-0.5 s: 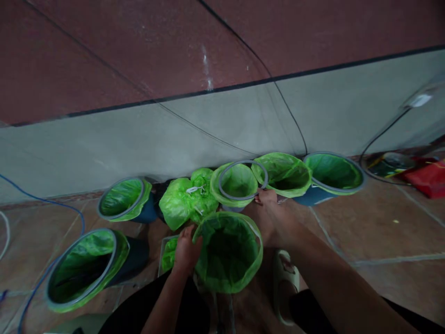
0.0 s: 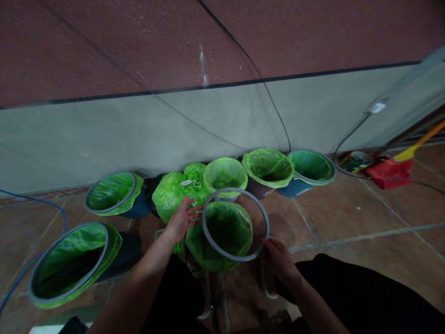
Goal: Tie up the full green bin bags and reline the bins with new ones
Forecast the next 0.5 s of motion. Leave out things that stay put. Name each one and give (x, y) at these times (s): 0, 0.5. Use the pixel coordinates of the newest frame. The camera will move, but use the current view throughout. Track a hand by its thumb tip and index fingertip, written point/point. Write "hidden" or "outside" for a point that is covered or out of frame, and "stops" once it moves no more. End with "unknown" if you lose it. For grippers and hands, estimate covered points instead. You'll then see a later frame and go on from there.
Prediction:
grey plastic bin rim ring: (236, 224) (226, 235)
left hand: (187, 198)/(196, 202) (198, 224)/(201, 218)
right hand: (262, 236)/(263, 246) (249, 248)/(251, 257)

